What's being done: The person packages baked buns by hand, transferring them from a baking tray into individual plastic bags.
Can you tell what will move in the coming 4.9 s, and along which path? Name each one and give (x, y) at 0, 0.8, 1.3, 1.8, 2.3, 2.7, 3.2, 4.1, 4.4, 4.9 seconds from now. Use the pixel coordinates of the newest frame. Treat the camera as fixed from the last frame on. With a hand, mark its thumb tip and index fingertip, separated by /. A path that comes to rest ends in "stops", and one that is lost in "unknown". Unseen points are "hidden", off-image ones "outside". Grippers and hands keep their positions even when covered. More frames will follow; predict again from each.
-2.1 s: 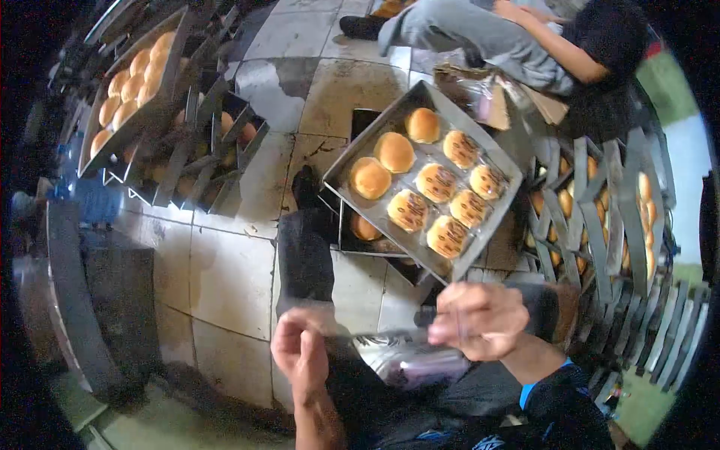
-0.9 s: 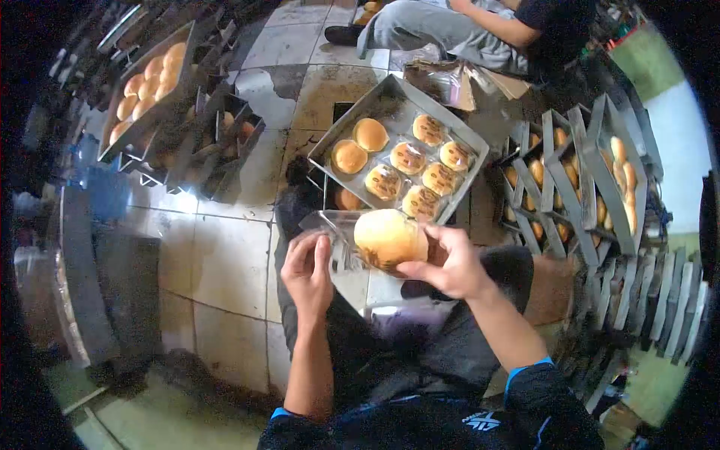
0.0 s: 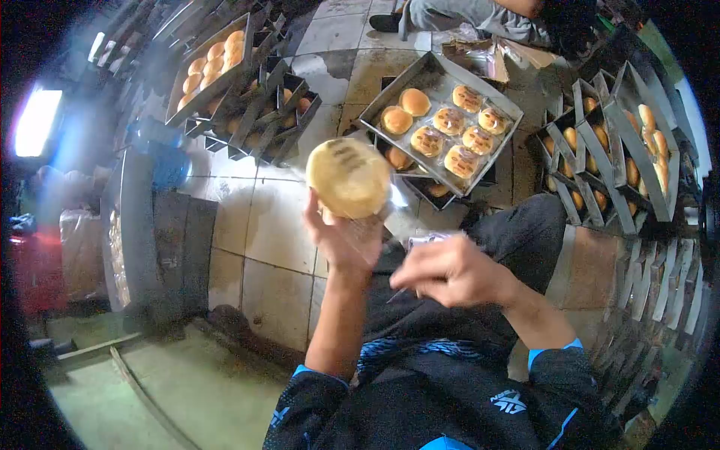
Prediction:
round golden bun: (348, 178) (401, 234) (361, 213) (374, 258) (404, 169) (442, 80) stops
round golden bun: (414, 102) (414, 102) (414, 102) (414, 102) (414, 102) (414, 102) (414, 102) (414, 102) (424, 107) (419, 164)
clear printed plastic bag: (351, 189) (397, 229) (369, 229) (374, 261) (403, 171) (442, 80) stops
clear printed plastic bag: hidden hidden hidden hidden hidden hidden (450, 232) (364, 179) (364, 176) (384, 167)
left hand: (305, 192)/(345, 160) (361, 219)/(365, 217) (325, 220)/(326, 219) (333, 270)/(334, 272) (303, 197)/(304, 192) (438, 235)/(439, 229) (452, 231)/(441, 201) (314, 170)/(318, 174) (313, 169)/(318, 173) (342, 162)/(343, 160)
right hand: (412, 291)/(400, 283) (417, 206)/(418, 198) (378, 201)/(383, 192) (399, 244)/(407, 255) (396, 142)/(408, 137) (448, 168)/(450, 171) (473, 237)/(470, 231) (418, 84)/(425, 90) (429, 88)/(426, 93) (436, 158)/(428, 143)

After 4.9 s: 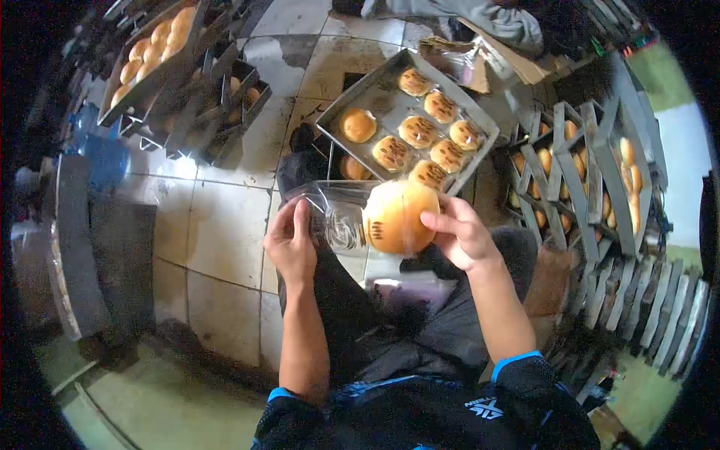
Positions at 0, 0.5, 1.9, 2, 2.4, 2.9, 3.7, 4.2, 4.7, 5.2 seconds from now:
round golden bun: (401, 217) (430, 302) (357, 258) (335, 256) (375, 301) (312, 252) (327, 304) (378, 165) (392, 102) (392, 102)
clear printed plastic bag: (354, 216) (350, 265) (348, 258) (337, 265) (369, 295) (315, 258) (327, 305) (379, 167) (392, 102) (392, 102)
clear printed plastic bag: hidden hidden hidden hidden hidden hidden hidden hidden (421, 284) (422, 256)
left hand: (299, 203)/(299, 196) (292, 267)/(289, 254) (312, 284)/(340, 245) (310, 269)/(326, 239) (329, 287)/(348, 263) (281, 284)/(284, 270) (293, 340)/(295, 341) (260, 265)/(265, 260) (415, 293)/(414, 286) (366, 247)/(373, 246)
right hand: (426, 218)/(413, 189) (476, 307)/(450, 282) (370, 366)/(366, 355) (379, 400)/(377, 393) (406, 323)/(413, 309) (364, 258)/(367, 252) (377, 291)/(386, 299) (379, 153)/(397, 145) (428, 291)/(425, 283) (473, 260)/(475, 253)

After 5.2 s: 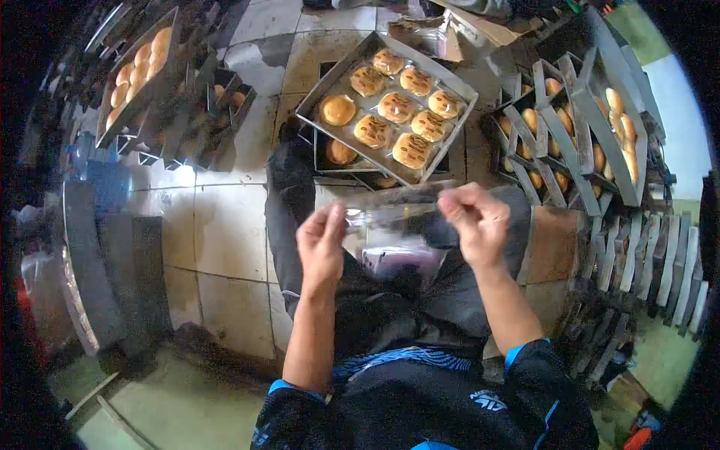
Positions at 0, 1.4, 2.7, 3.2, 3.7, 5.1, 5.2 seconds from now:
round golden bun: (338, 109) (389, 230) (310, 210) (350, 255) (285, 231) (320, 114) (311, 94)
clear printed plastic bag: (391, 210) (359, 225) (312, 235) (351, 260) (288, 241) (318, 114) (311, 94)
left hand: (339, 210)/(346, 209) (307, 214)/(313, 205) (257, 243)/(280, 197) (299, 256)/(321, 228) (261, 266)/(259, 258) (276, 227)/(279, 229) (277, 221)/(278, 227)
right hand: (441, 206)/(442, 199) (418, 246)/(404, 213) (356, 319)/(344, 304) (369, 277)/(376, 261) (337, 226)/(339, 221) (370, 108)/(375, 101) (409, 107)/(423, 106)

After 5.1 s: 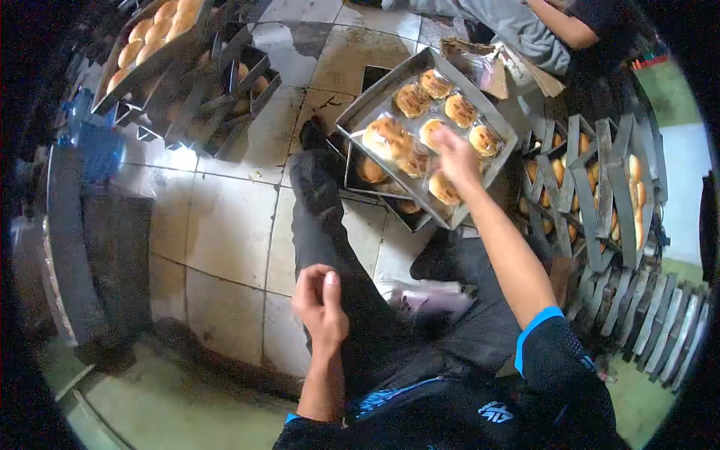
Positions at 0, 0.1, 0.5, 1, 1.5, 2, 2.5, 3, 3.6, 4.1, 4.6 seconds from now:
round golden bun: (434, 84) (434, 84) (434, 84) (613, 90) (587, 320) (543, 294) (563, 295) hidden hidden hidden hidden
round golden bun: (412, 100) (412, 100) (412, 100) (587, 99) (576, 316) (531, 283) (553, 287) hidden hidden hidden hidden
round golden bun: (386, 138) (380, 113) (380, 113) (627, 194) (567, 325) (525, 280) (543, 281) hidden hidden hidden hidden
round golden bun: hidden hidden hidden (447, 182) (447, 182) (447, 182) (447, 182) (447, 182) (446, 182) (464, 219) (440, 364)
square metal baking tray: (428, 133) (428, 133) (429, 132) (583, 189) (553, 345) (513, 309) (537, 312) stops
clear printed plastic bag: (434, 84) (434, 84) (434, 84) (613, 90) (587, 320) (543, 294) (563, 295) hidden hidden hidden hidden
clear printed plastic bag: (412, 100) (412, 100) (412, 100) (587, 99) (576, 316) (531, 283) (553, 287) hidden hidden hidden hidden
clear printed plastic bag: (384, 138) (380, 113) (380, 113) (627, 194) (567, 325) (525, 280) (543, 281) hidden hidden hidden hidden
clear printed plastic bag: hidden hidden hidden hidden hidden hidden (465, 309) (485, 322) (378, 260) (384, 227) (462, 369)
left hand: (329, 274)/(330, 274) (329, 264)/(327, 270) (330, 256)/(327, 265) (363, 274)/(348, 274) (450, 310)/(450, 300) (458, 307)/(455, 301) (457, 315)/(463, 309) (437, 313)/(432, 301) (313, 222)/(315, 228) (347, 219)/(350, 221) (446, 449)/(415, 339)
right hand: (433, 141)/(436, 133) (465, 146)/(476, 146) (466, 203)/(465, 204) (583, 347)/(603, 345) (511, 408)/(514, 403) (487, 341)/(483, 337) (545, 303)/(541, 301) (533, 310)/(538, 306) (451, 166)/(459, 175) (494, 241)/(480, 208) (470, 408)/(469, 412)

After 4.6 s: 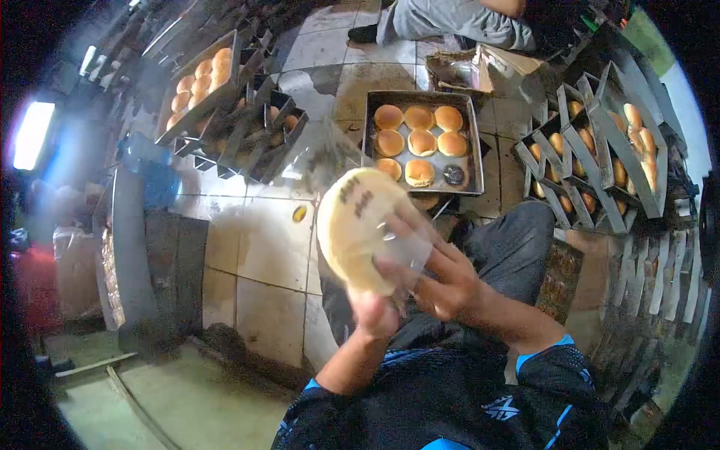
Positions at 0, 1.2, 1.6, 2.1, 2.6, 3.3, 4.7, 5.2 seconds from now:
round golden bun: (362, 231) (405, 250) (394, 260) (357, 222) (351, 222) (350, 249) (458, 174) (458, 174)
clear printed plastic bag: (360, 214) (396, 237) (398, 257) (371, 250) (356, 224) (351, 252) (458, 174) (458, 174)
left hand: (348, 285)/(344, 213) (363, 235)/(357, 219) (344, 228)/(356, 225) (302, 246)/(300, 243) (315, 214)/(315, 217) (300, 220)/(310, 221) (317, 206)/(321, 210) (317, 189)/(322, 193)
right hand: (407, 290)/(375, 258) (413, 221)/(416, 215) (405, 231)/(402, 221) (377, 219)/(376, 208) (334, 193)/(345, 194) (355, 258)/(347, 219) (412, 163)/(409, 170) (412, 181)/(414, 166)

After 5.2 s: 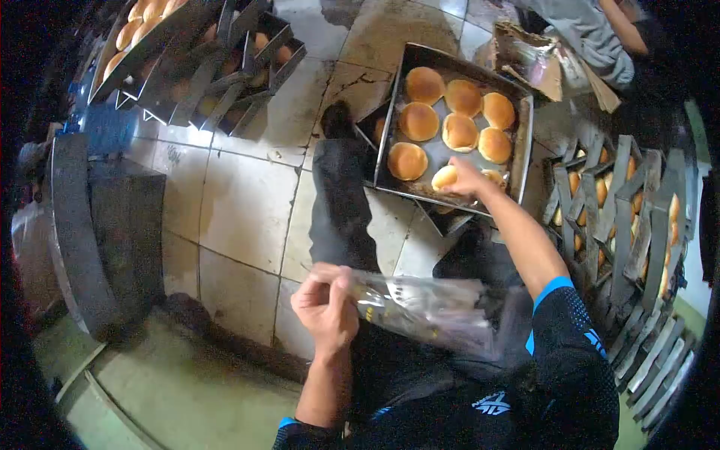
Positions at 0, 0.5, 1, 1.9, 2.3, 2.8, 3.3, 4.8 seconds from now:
round golden bun: (447, 179) (499, 354) (410, 419) (448, 419) (380, 360) (379, 340) (409, 289) (460, 168)
clear printed plastic bag: (428, 312) (447, 303) (403, 380) (432, 377) (374, 346) (375, 331) (403, 282) (460, 168)
left hand: (340, 274)/(347, 274) (431, 335)/(422, 296) (346, 423)/(398, 361) (400, 417)/(396, 397) (337, 385)/(336, 382) (338, 377)/(338, 376) (295, 361)/(306, 345) (329, 290)/(333, 285)
right hand: (441, 189)/(448, 166) (495, 372)/(506, 343) (439, 434)/(427, 433) (495, 418)/(495, 410) (428, 382)/(435, 371) (416, 343)/(421, 355) (420, 318)/(428, 271) (416, 149)/(417, 154)

